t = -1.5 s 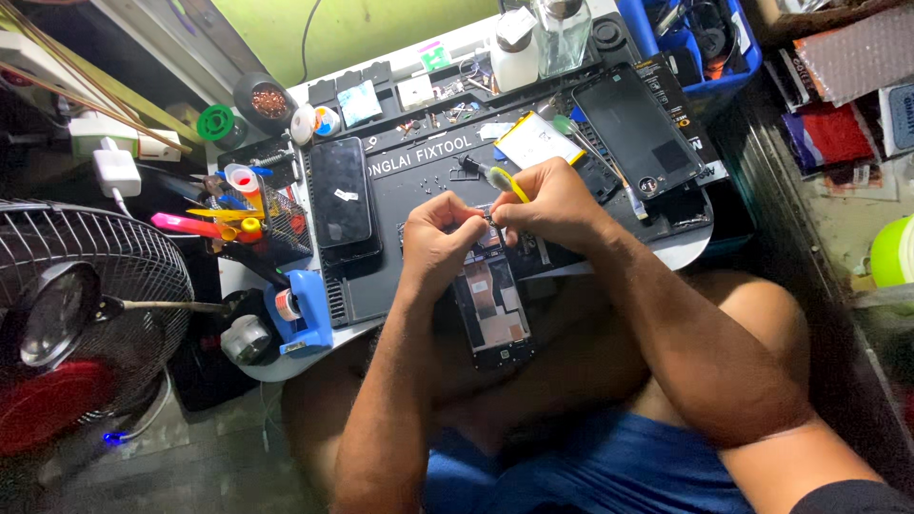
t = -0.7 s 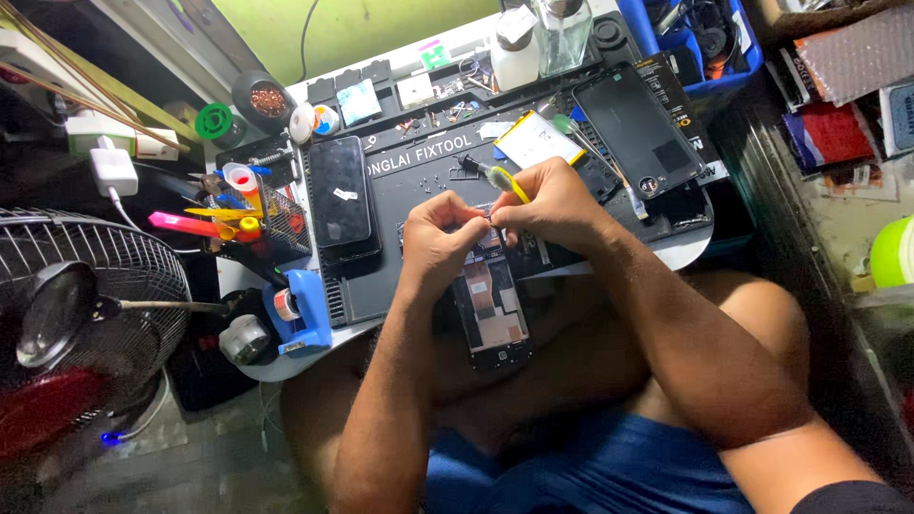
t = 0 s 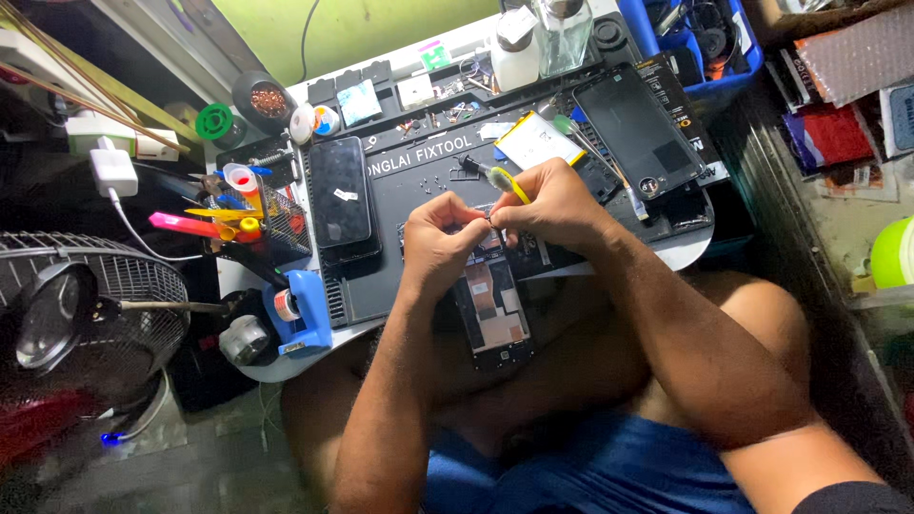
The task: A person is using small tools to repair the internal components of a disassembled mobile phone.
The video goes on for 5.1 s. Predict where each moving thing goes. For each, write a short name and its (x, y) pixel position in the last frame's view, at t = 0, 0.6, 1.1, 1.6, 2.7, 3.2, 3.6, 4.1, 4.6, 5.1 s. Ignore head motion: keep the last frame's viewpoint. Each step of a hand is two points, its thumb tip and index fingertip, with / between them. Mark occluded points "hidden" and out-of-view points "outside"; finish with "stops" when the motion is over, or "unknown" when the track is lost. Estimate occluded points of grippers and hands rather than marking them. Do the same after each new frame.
right hand: (491, 225)/(497, 220) (487, 224)/(496, 226) (490, 216)/(494, 215) (491, 214)/(493, 213) (482, 217)/(488, 214) (485, 221)/(488, 214) (486, 219)/(490, 215) (486, 220)/(487, 214) (479, 218)/(487, 214) (475, 213)/(485, 216)

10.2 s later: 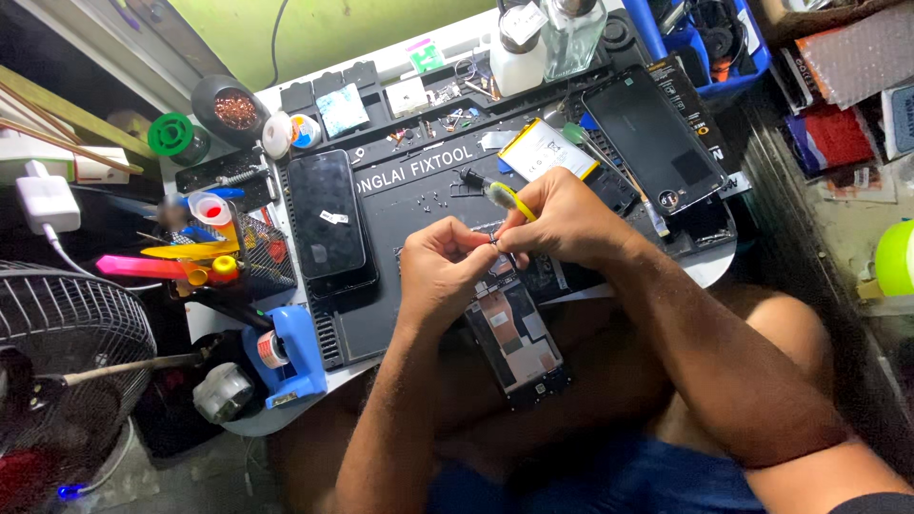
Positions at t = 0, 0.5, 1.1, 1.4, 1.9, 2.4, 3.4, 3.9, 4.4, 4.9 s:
disassembled phone chassis: (507, 324) (508, 324) (512, 316) (519, 299) (523, 266) (523, 249) (501, 264) stops
yellow-handled brush: (521, 206) (526, 202) (526, 205) (530, 207) (509, 211) (502, 216) (476, 225) (477, 211) (470, 229) (459, 225)
left hand: (500, 247)/(490, 239) (489, 244)/(482, 237) (489, 238)/(485, 232) (480, 233)/(475, 232) (461, 230)/(473, 209) (455, 235)/(458, 187) (428, 254)/(438, 233) stops
right hand: (494, 249)/(502, 244) (496, 242)/(502, 241) (493, 243)/(499, 239) (496, 242)/(489, 230) (481, 279)/(485, 215) (508, 288)/(488, 210) (463, 250)/(444, 225) (451, 224)/(443, 222) (455, 246)/(434, 237) (450, 237)/(439, 231)

